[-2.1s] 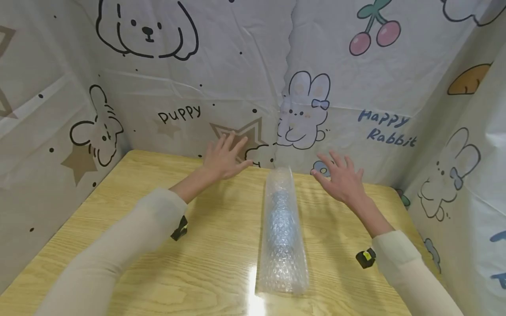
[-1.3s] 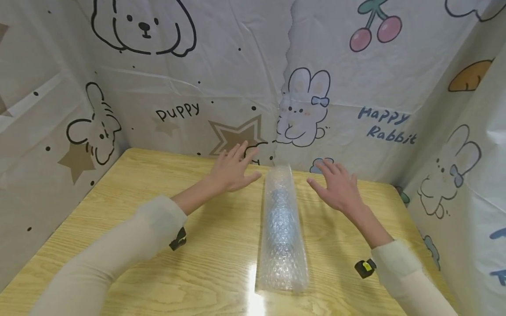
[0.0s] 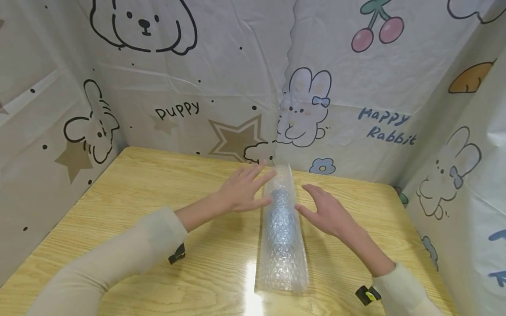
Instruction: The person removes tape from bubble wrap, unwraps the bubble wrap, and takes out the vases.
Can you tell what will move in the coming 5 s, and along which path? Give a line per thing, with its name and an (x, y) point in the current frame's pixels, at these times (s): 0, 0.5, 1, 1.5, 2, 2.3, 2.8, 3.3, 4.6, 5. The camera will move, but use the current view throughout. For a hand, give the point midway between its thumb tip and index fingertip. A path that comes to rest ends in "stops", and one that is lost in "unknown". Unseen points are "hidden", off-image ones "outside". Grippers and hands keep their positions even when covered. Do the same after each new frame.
left hand: (268, 183) (274, 192) (280, 200) (287, 207) (286, 211) (285, 212) unknown
right hand: (293, 194) (289, 204) (286, 211) (285, 214) (287, 213) (286, 215) (289, 218) (288, 215) stops

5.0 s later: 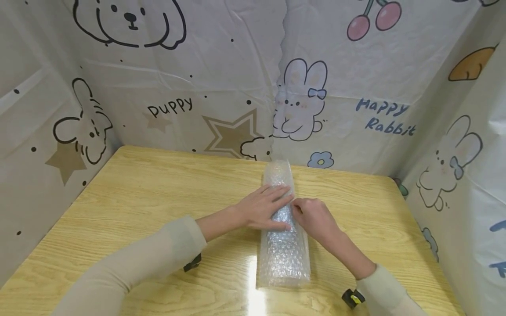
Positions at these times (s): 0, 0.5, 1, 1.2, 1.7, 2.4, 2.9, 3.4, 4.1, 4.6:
clear bubble wrap sheet: (283, 226) (285, 226) (288, 227) (289, 226) (293, 226) (293, 227) (293, 227) (292, 228) (290, 227) (288, 227)
right hand: (288, 207) (293, 206) (300, 210) (302, 211) (306, 213) (306, 216) (297, 217) (291, 221) (289, 204) (275, 212)

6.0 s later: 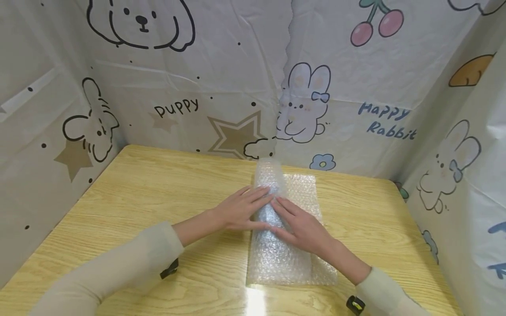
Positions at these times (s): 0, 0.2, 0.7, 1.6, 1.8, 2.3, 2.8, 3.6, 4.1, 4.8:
light blue ceramic vase: (271, 216) (269, 216) (266, 216) (265, 216) (266, 216) (265, 216) (259, 216) stops
right hand: (266, 213) (262, 213) (255, 211) (259, 211) (259, 211) (257, 211) (248, 210) (248, 208) (270, 202) (281, 217)

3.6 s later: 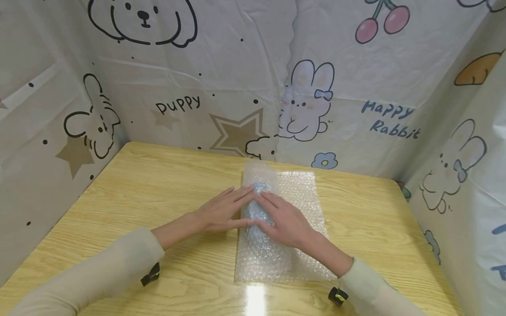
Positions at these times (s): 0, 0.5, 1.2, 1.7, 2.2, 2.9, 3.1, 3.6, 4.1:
right hand: (250, 206) (272, 201) (282, 215) (281, 224) stops

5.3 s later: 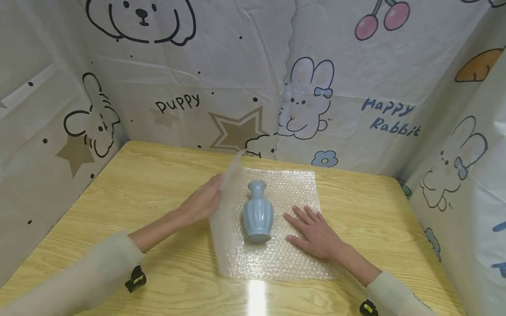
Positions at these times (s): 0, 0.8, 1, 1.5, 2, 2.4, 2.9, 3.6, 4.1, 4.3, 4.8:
clear bubble wrap sheet: (270, 221) (260, 220) (257, 220) stops
left hand: (217, 180) (194, 185) (192, 183) (202, 189) (220, 192) (230, 192) (239, 190) (249, 191) (254, 195) (255, 197) (259, 206)

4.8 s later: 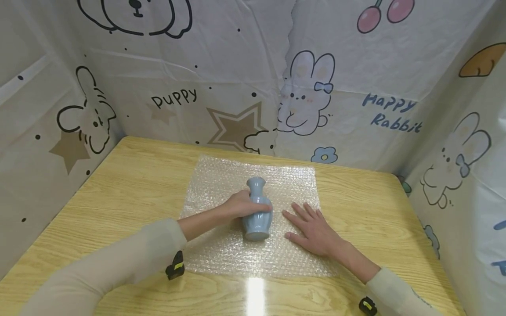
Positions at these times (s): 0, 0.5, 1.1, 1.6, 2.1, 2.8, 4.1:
light blue ceramic vase: (257, 211) (257, 212) (262, 217) (264, 223) (260, 202) (249, 156) (244, 139)
left hand: (257, 203) (256, 203) (261, 211) (263, 219) (258, 197) (248, 153) (242, 137)

